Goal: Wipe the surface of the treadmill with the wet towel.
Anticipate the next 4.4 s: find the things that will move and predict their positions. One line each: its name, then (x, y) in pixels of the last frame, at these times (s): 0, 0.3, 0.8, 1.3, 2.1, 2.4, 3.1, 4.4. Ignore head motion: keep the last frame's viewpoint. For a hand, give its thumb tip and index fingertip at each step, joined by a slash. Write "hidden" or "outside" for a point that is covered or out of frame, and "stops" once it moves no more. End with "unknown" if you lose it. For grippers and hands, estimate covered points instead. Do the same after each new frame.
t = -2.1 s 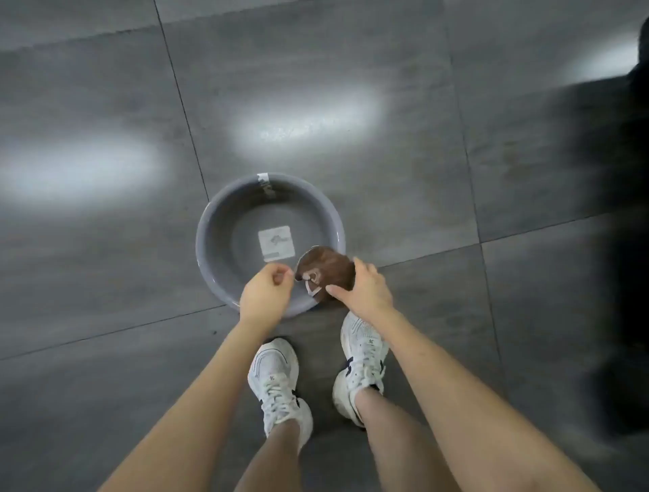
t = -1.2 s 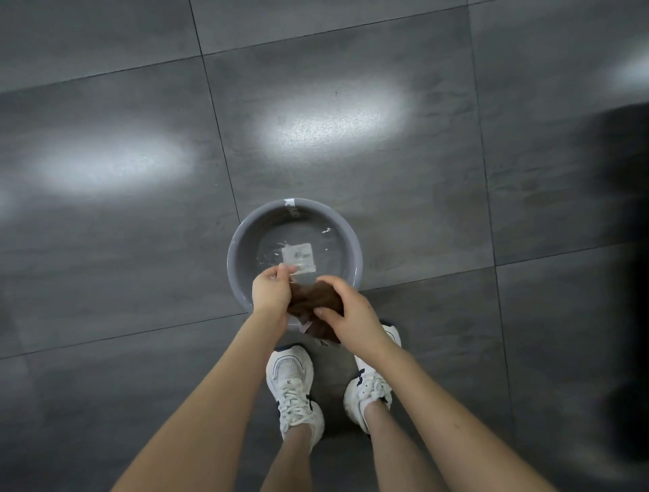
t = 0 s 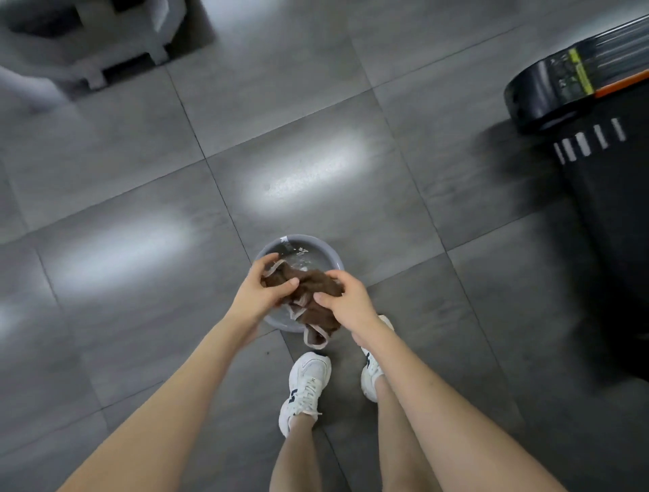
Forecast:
brown towel with pale trim: (307, 295) (372, 353) hidden hidden hidden hidden hidden outside
left hand: (298, 282)/(284, 256) (375, 363)/(367, 291) unknown
right hand: (314, 297)/(316, 275) (381, 376)/(386, 321) unknown

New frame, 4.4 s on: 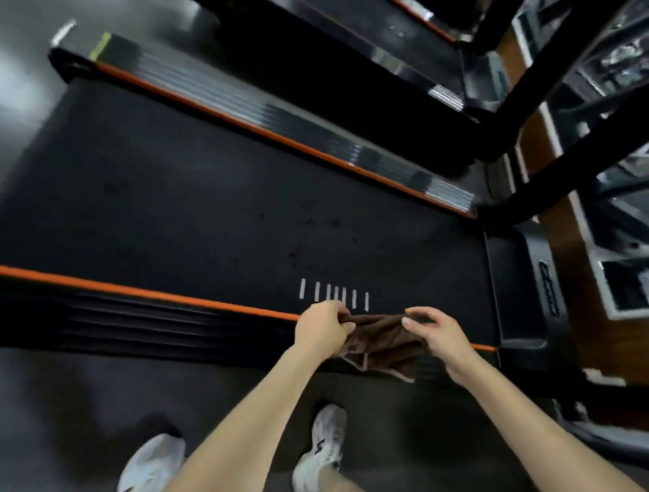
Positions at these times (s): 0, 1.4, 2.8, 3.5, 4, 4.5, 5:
brown towel with pale trim: (379, 344) (376, 278) (463, 311) (484, 322) (446, 298) (450, 291) (481, 272)
left hand: (354, 318)/(351, 314) (355, 264)/(359, 255) (429, 284)/(427, 270) (433, 282)/(433, 268) (442, 280)/(440, 266) (441, 278)/(434, 260) (441, 259)/(434, 245)
right hand: (401, 321)/(403, 313) (370, 283)/(374, 264) (459, 305)/(466, 296) (482, 321)/(491, 310) (442, 307)/(442, 289) (447, 300)/(445, 285) (482, 275)/(485, 262)

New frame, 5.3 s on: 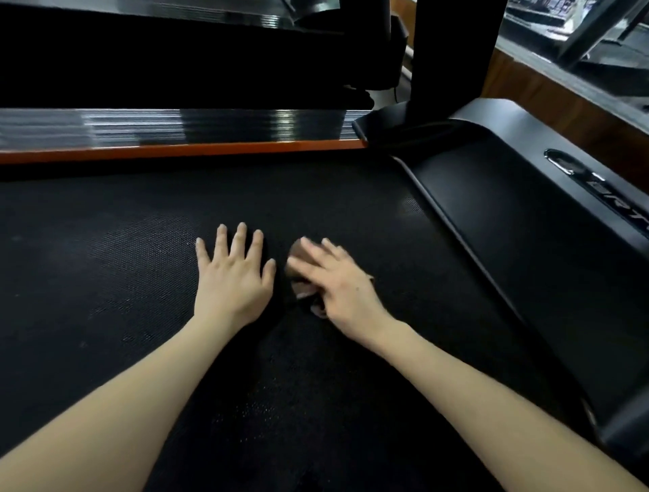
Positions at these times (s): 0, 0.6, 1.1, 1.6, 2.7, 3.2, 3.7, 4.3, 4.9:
brown towel with pale trim: (314, 275) (367, 201) (339, 183) (387, 167) (488, 357) (505, 417) (522, 435) outside outside
left hand: (271, 256)/(256, 224) (273, 255)/(259, 224) (274, 256)/(258, 224) (275, 256)/(260, 227) (300, 365)/(292, 310) (240, 402)/(245, 340) (225, 413)/(231, 359) (197, 394)/(215, 343) (167, 356)/(175, 309)
right hand: (315, 295)/(295, 258) (345, 198)/(349, 181) (324, 189)/(318, 173) (384, 170)/(377, 146) (482, 363)/(462, 330) (542, 424)/(514, 380) (453, 428)/(467, 363) outside/(222, 489) outside/(228, 458)

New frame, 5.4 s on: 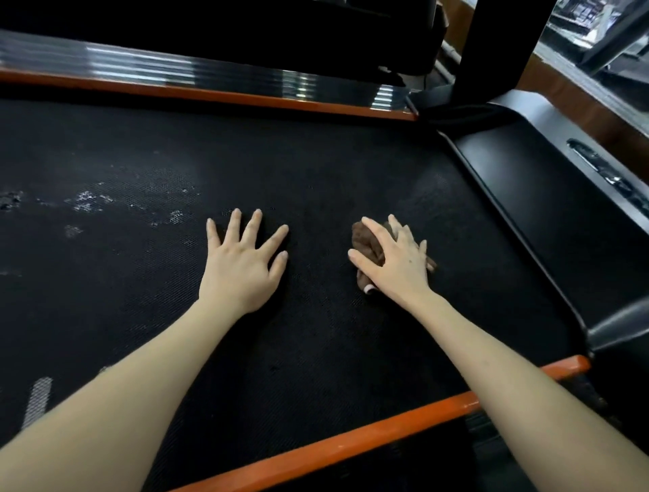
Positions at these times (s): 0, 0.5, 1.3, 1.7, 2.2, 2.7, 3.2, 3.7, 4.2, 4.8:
brown towel with pale trim: (380, 255) (346, 255) (301, 203) (342, 165) (377, 138) (370, 135) (320, 229) (307, 270) (298, 340) (308, 360)
left hand: (286, 250)/(284, 220) (268, 204)/(265, 182) (260, 198)/(253, 175) (255, 164)/(245, 146) (253, 164)/(247, 144) (253, 164)/(247, 144) (254, 168)/(247, 149) (235, 263)/(232, 230) (230, 270)/(228, 235) (211, 259)/(210, 229)
right hand: (352, 248)/(366, 213) (337, 252)/(322, 227) (286, 199)/(276, 176) (331, 154)/(330, 139) (368, 129)/(377, 115) (357, 133)/(370, 109) (305, 235)/(301, 201) (295, 272)/(289, 242) (286, 341)/(275, 299) (290, 378)/(273, 330)

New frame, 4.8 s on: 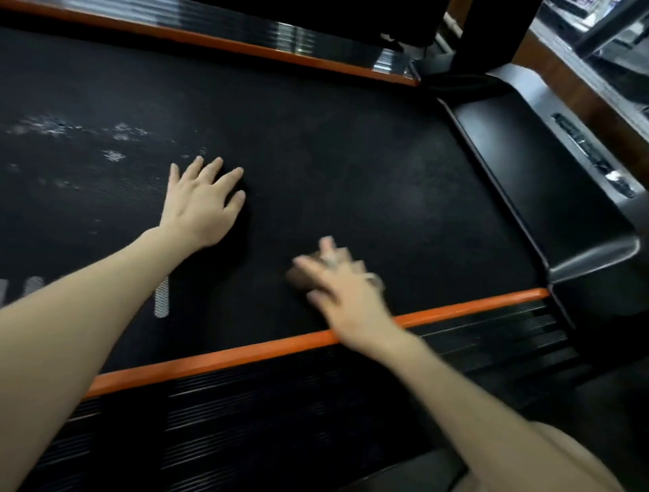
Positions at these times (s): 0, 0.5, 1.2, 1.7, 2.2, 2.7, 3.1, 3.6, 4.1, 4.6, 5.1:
brown towel with pale trim: (324, 278) (283, 246) (252, 260) (276, 159) (260, 181) (261, 195) (262, 196) (279, 136) (296, 115) (287, 106) (223, 86)
left hand: (242, 191)/(239, 167) (175, 203)/(171, 173) (176, 204)/(172, 184) (182, 170)/(175, 151) (183, 170)/(176, 156) (182, 170)/(175, 157) (182, 159)/(179, 145) (184, 140)/(174, 115) (181, 137)/(173, 112) stops
right hand: (311, 290)/(298, 250) (268, 252)/(250, 221) (241, 279)/(212, 257) (265, 136)/(260, 121) (272, 132)/(268, 127) (279, 139)/(277, 131) (211, 200)/(220, 179) (237, 130)/(243, 117) (253, 100)/(267, 88) (247, 92)/(250, 83) (194, 86)/(183, 65)

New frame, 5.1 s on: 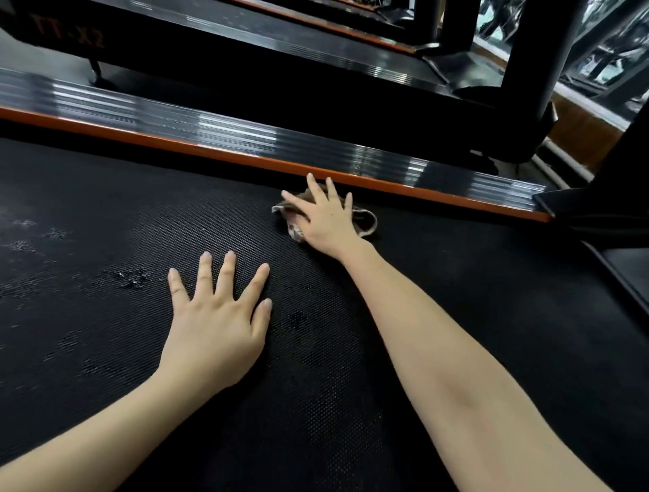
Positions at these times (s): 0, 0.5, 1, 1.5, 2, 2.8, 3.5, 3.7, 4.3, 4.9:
brown towel with pale trim: (320, 215) (412, 239) (330, 337) outside (200, 489) outside outside outside (237, 447) (294, 351)
left hand: (268, 298)/(264, 252) (270, 298)/(263, 256) (262, 299)/(262, 264) (93, 443)/(136, 353) (106, 422)/(138, 351) (111, 410)/(139, 350) (107, 410)/(140, 349) (107, 409)/(137, 348) (144, 350)/(157, 299) (135, 336)/(148, 304)
right hand: (290, 216)/(283, 193) (374, 232)/(369, 216) (302, 352)/(287, 310) outside outside outside outside outside outside/(186, 459) (232, 353)/(252, 320)

